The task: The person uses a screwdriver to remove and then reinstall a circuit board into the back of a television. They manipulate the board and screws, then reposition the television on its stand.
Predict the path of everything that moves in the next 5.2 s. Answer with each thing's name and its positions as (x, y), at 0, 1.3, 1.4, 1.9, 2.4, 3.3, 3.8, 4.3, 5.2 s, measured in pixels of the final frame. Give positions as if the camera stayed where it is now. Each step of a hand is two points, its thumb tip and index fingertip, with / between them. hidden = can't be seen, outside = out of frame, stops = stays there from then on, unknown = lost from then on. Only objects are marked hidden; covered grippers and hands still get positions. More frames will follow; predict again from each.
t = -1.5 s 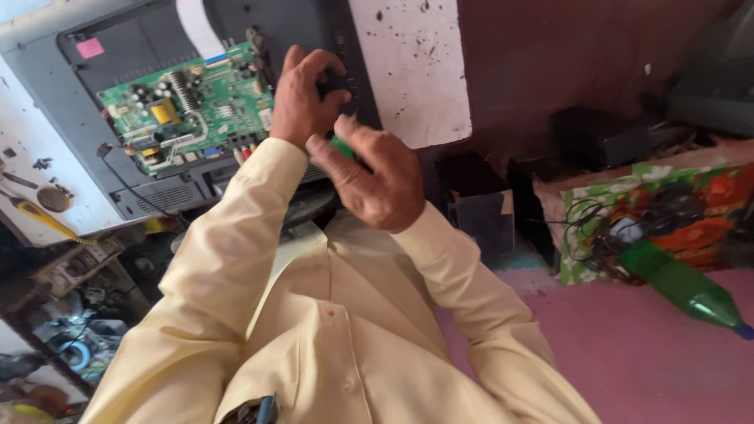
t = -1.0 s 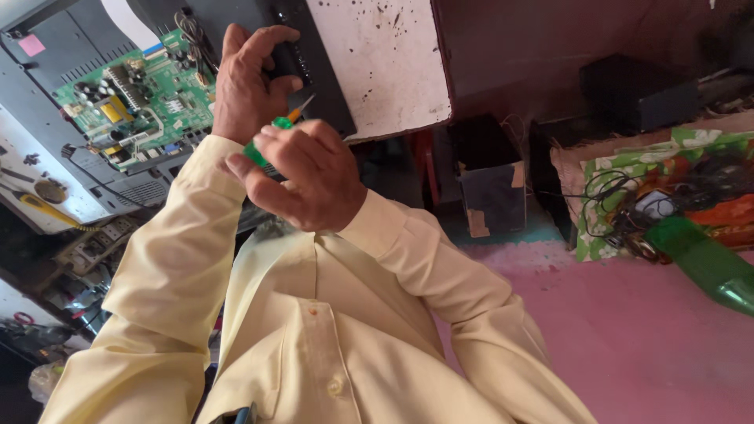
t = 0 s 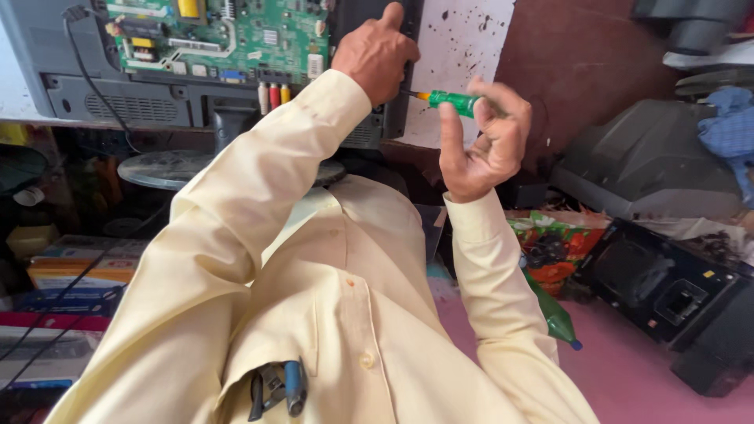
green-handled screwdriver: (441, 99) (414, 98) (413, 104) (418, 91) (430, 87) (442, 81) (427, 76) (431, 81) (452, 71)
left hand: (395, 71)/(414, 56) (395, 59)/(403, 47) (393, 62)/(400, 47) (391, 57)/(402, 49) (396, 54)/(411, 41) (396, 53)/(413, 37) (394, 57)/(412, 38) (394, 63)/(407, 46) (397, 58)/(422, 29)
right hand: (452, 102)/(476, 120) (455, 101)/(468, 120) (459, 96)/(470, 129) (454, 98)/(465, 121) (452, 90)/(469, 116) (465, 82)/(479, 115) (440, 90)/(457, 109) (448, 88)/(468, 121) (462, 88)/(478, 110)

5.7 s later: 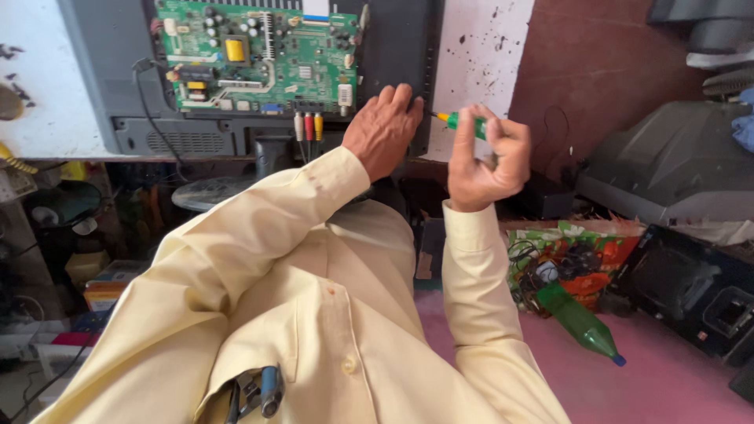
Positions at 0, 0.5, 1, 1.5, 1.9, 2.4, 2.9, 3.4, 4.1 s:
green-handled screwdriver: (455, 120) (454, 123) (363, 111) stops
RCA cable with red, white and yellow plugs: (309, 126) (309, 126) (309, 126) (310, 115) (309, 119) (307, 119) (310, 118) (305, 121) (139, 265)
left hand: (401, 129)/(417, 98) (218, 167)/(207, 152) (187, 195)/(173, 194) (288, 127)/(280, 130) (289, 135)/(283, 134) (293, 135)/(286, 141) (293, 136)/(284, 141) (294, 134)/(282, 136) (126, 273)/(117, 270)
right hand: (468, 111)/(488, 135) (487, 93)/(529, 74) (373, 95)/(383, 100) (300, 129)/(312, 135) (302, 133)/(311, 134) (297, 134)/(310, 138) (296, 133)/(309, 141) (291, 142)/(302, 143) (142, 243)/(139, 234)

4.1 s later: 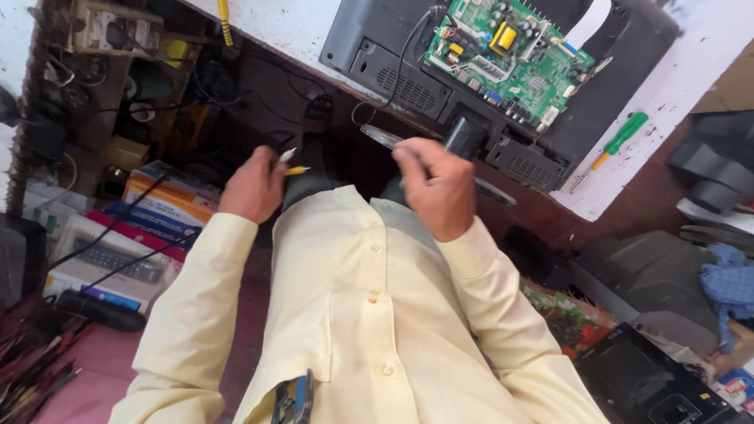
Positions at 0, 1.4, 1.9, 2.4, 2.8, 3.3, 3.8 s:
dark plastic TV back cover: hidden hidden (583, 66) (576, 64) (561, 62) (567, 55) (566, 80)
black TV power cord: (399, 65) (399, 65) (436, 78) (447, 43) (473, 47) (467, 48) (463, 51)
right hand: (404, 156)/(403, 147) (531, 153)/(552, 145) (632, 124)/(659, 104) (514, 165)/(607, 14) (520, 162)/(588, 6) (502, 141)/(570, 61) (611, 129)/(637, 136)

